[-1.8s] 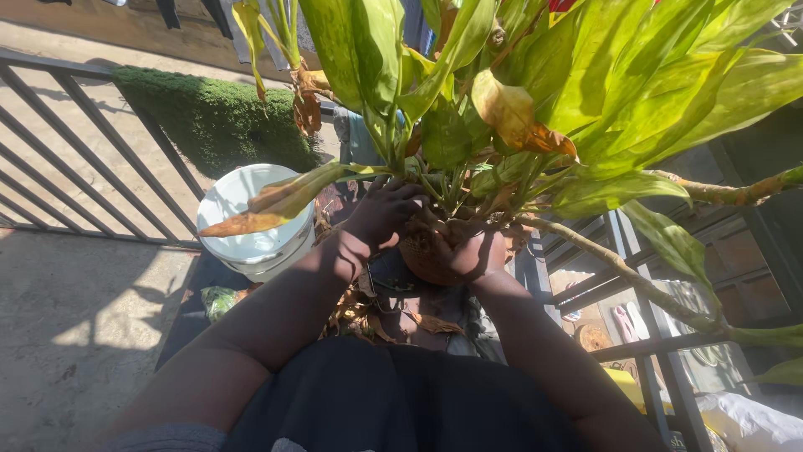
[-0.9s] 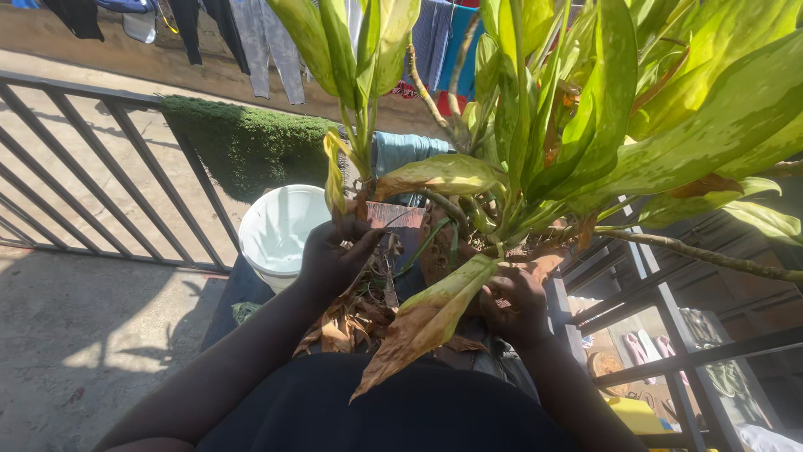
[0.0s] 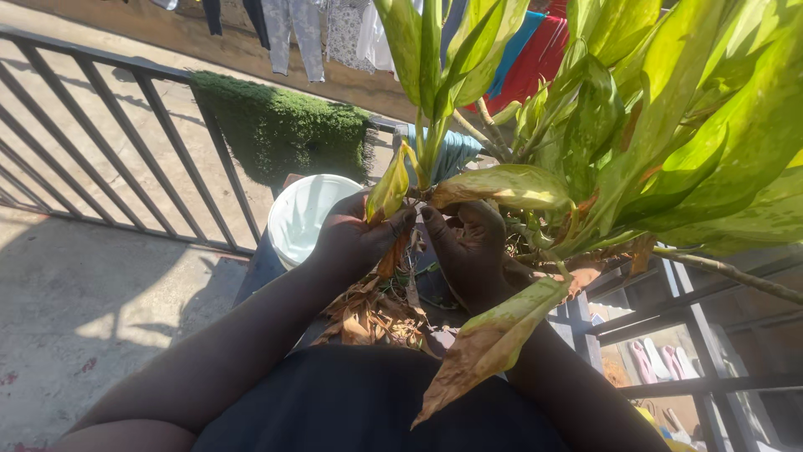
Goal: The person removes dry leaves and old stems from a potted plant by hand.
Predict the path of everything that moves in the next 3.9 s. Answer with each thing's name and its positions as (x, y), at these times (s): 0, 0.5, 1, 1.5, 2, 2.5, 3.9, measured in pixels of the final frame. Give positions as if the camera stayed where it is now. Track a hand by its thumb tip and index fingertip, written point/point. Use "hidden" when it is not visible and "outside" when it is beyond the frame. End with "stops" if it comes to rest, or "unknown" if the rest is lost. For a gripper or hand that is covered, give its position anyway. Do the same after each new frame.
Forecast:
leafy plant in terracotta pot: (527, 239) (488, 235) (486, 224) (520, 213) (533, 236) (544, 229) (543, 250)
left hand: (409, 221)/(412, 201) (382, 220)/(390, 199) (395, 220)/(416, 212) (408, 237)/(415, 234) (472, 271)/(499, 251) (503, 286)/(490, 279) (480, 256)/(475, 251)
right hand: (425, 212)/(428, 211) (405, 213)/(408, 228) (429, 235)/(447, 218) (446, 209)/(455, 209) (550, 280)/(562, 275) (589, 294)/(582, 288) (542, 280)/(552, 275)

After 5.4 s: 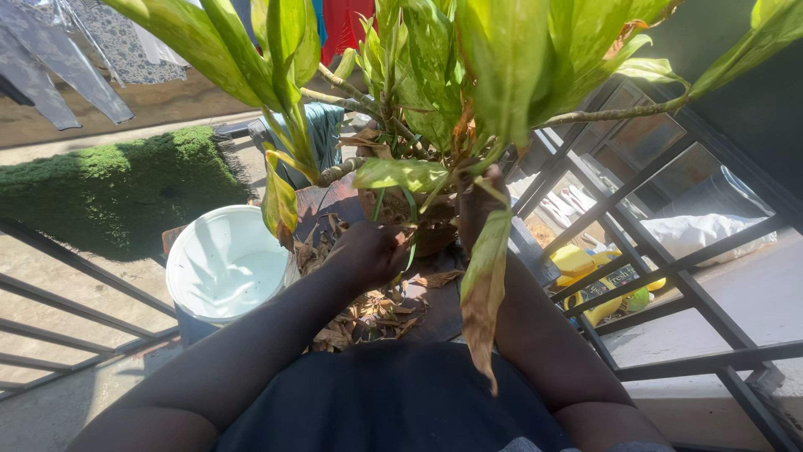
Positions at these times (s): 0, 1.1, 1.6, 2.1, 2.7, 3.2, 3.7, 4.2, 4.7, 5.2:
leafy plant in terracotta pot: (427, 182) (430, 174) (425, 177) (422, 193) (433, 141) (436, 141) (424, 200) (424, 200) (418, 202) (434, 204)
long yellow leaf with brown tip: (484, 289) (449, 304) (412, 267) hidden hidden hidden hidden hidden hidden hidden
left hand: (401, 249)/(386, 257) (462, 208)/(465, 228) (431, 226)/(436, 217) (382, 285)/(380, 274) (451, 213)/(454, 207) (435, 185)/(439, 187) (356, 215)/(356, 204) (364, 292)/(366, 259) (403, 273)/(406, 230) (439, 182)/(439, 164)
right hand: (465, 177)/(468, 180) (460, 186)/(457, 185) (458, 187)/(458, 163) (483, 169)/(476, 152) (471, 207)/(479, 192) (471, 212)/(478, 200) (477, 225)/(477, 219) (441, 232)/(441, 222) (466, 184)/(483, 164) (466, 179)/(458, 175)

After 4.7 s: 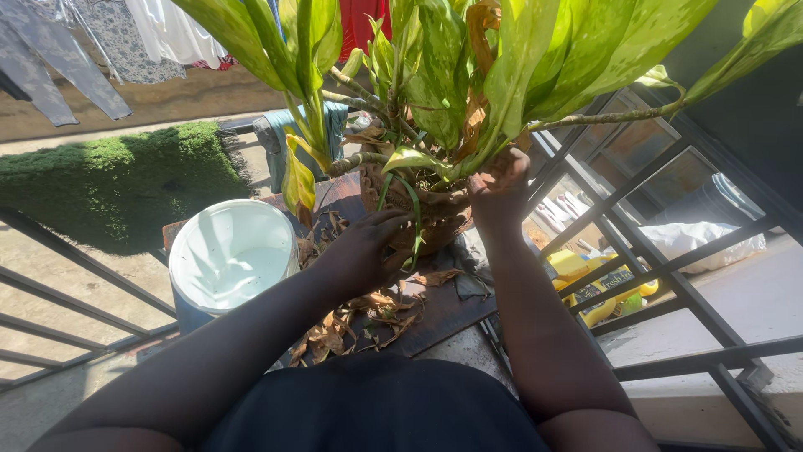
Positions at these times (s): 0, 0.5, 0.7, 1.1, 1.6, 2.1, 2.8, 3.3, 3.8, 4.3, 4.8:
leafy plant in terracotta pot: (424, 188) (439, 193) (428, 192) (438, 174) (456, 160) (447, 159) (448, 137) (450, 138) (423, 166) (412, 174) (433, 175)
curled yellow and orange withered leaf: (594, 45) (594, 45) (594, 45) (594, 45) (594, 45) (594, 45) (594, 45) outside (536, 81) (496, 114) (567, 75)
left hand: (407, 257)/(411, 215) (445, 170)/(446, 152) (419, 146)/(416, 137) (436, 154)/(413, 159) (440, 146)/(446, 143) (433, 195)/(435, 178) (440, 185)/(444, 168) (426, 188)/(432, 170) (423, 183)/(424, 174) (424, 188)/(423, 187) (430, 191)/(429, 185)
right hand: (472, 173)/(490, 153) (471, 170)/(462, 167) (463, 185)/(463, 175) (461, 177)/(452, 182) (461, 185)/(454, 175) (467, 177)/(459, 175) (505, 77)/(515, 47) (501, 39)/(497, 27) (505, 64)/(512, 46) (495, 100)/(502, 92) (588, 72)/(569, 54)

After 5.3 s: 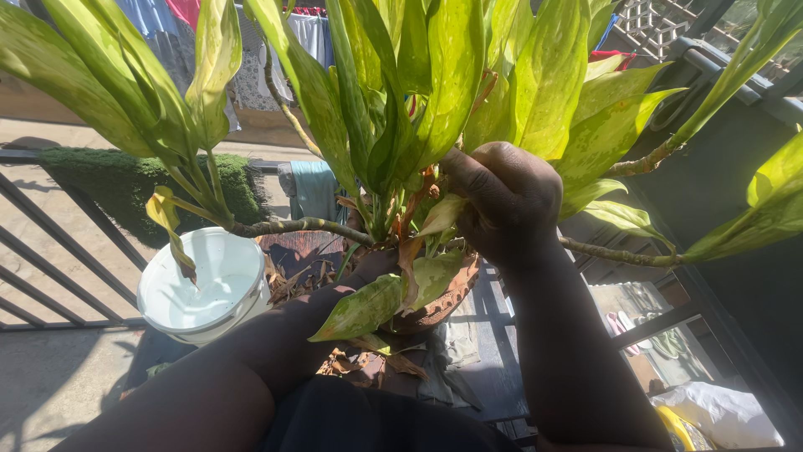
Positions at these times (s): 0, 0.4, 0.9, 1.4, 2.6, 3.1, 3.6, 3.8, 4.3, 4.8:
leafy plant in terracotta pot: (414, 257) (411, 255) (422, 252) (421, 264) (407, 266) (430, 241) (398, 268) (406, 261) (413, 252) (420, 255)
curled yellow and orange withered leaf: (424, 239) (420, 244) (395, 239) (408, 330) hidden hidden hidden hidden hidden hidden
left hand: (408, 269)/(409, 261) (402, 278)/(402, 272) (408, 278)/(406, 267) (382, 331)/(376, 306) (326, 251)/(332, 238) (425, 285)/(429, 268) (408, 135)/(391, 97) (401, 118)/(396, 103) (387, 139)/(389, 127) (412, 108)/(399, 90)
right hand: (460, 184)/(442, 155) (442, 139)/(434, 134) (446, 181)/(439, 170) (421, 331)/(419, 321) (392, 316)/(390, 305) (363, 277)/(366, 236) (449, 141)/(445, 137) (435, 83)/(450, 93) (468, 93)/(473, 82) (450, 120)/(460, 91)

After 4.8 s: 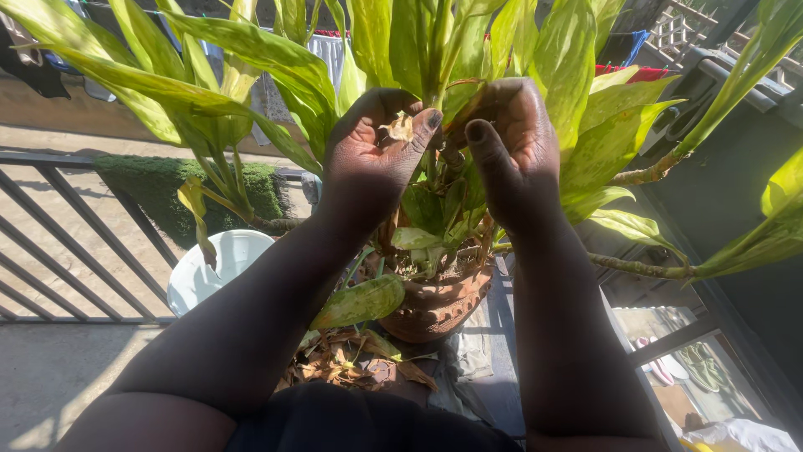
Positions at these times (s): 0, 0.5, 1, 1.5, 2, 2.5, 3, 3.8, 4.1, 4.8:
leafy plant in terracotta pot: (437, 257) (433, 259) (435, 261) (437, 264) (448, 264) (451, 261) (451, 263) (453, 223) (445, 244) (419, 270)
small tan dry leaf scraps: (398, 127) (371, 117) (384, 160) (403, 200) (407, 235) (433, 209) (449, 206) (424, 254) (397, 246) (229, 301)
left hand: (432, 120)/(420, 104) (400, 108)/(395, 95) (414, 144)/(405, 121) (420, 196)/(418, 167) (406, 231)/(410, 227) (453, 211)/(468, 166) (442, 206)/(461, 170) (442, 197)/(456, 193) (437, 250)/(441, 220) (267, 283)/(271, 297)
right hand: (467, 129)/(476, 104) (488, 164)/(489, 184) (449, 169)/(456, 149) (440, 189)/(448, 186) (522, 193)/(516, 188) (471, 213)/(476, 210) (482, 214)/(487, 224) (459, 210)/(483, 199) (461, 195)/(468, 190) (483, 315)/(487, 328)

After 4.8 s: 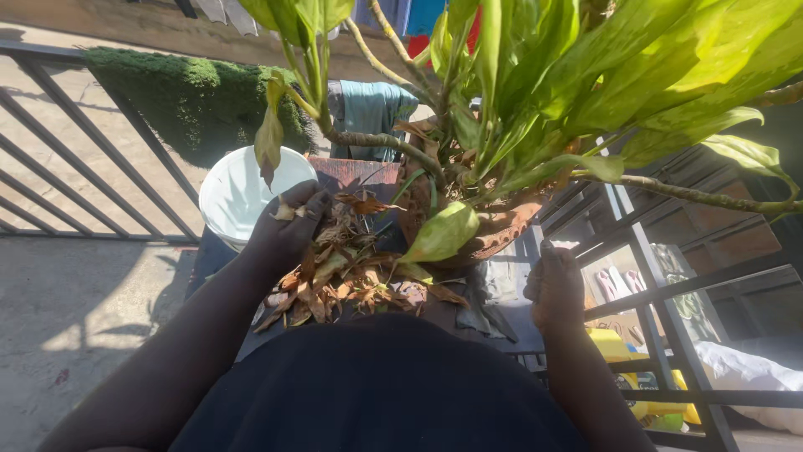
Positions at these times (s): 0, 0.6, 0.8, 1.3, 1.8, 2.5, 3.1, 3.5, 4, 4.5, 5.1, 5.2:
leafy plant in terracotta pot: (470, 195) (470, 195) (470, 195) (470, 195) (470, 195) (486, 176) (483, 177) (477, 184) (472, 181) (474, 179) (474, 194) (475, 198)
small tan dry leaf scraps: (289, 212) (331, 259) hidden hidden hidden hidden hidden hidden hidden hidden hidden hidden
pile of dry brown leaves: (345, 279) (345, 300) (344, 298) (346, 289) (353, 286) (351, 270) stops
left hand: (328, 196)/(331, 212) (340, 260)/(331, 254) (350, 254)/(340, 241) (341, 270)/(338, 222) (330, 268)/(337, 238) (359, 195)/(373, 180) (436, 140)/(433, 137) (428, 128)/(428, 124) (393, 174)/(400, 169) (377, 230)/(388, 223) (438, 150)/(451, 146) (444, 151)/(456, 149)
right hand: (545, 245)/(547, 259) (370, 257)/(374, 254) (377, 253)/(380, 245) (408, 271)/(422, 252) (405, 273)/(403, 249) (411, 199)/(411, 171) (410, 174)/(458, 134) (410, 179)/(458, 136) (413, 179)/(461, 139) (408, 183)/(447, 143) (411, 184)/(462, 144) (411, 188)/(460, 145)

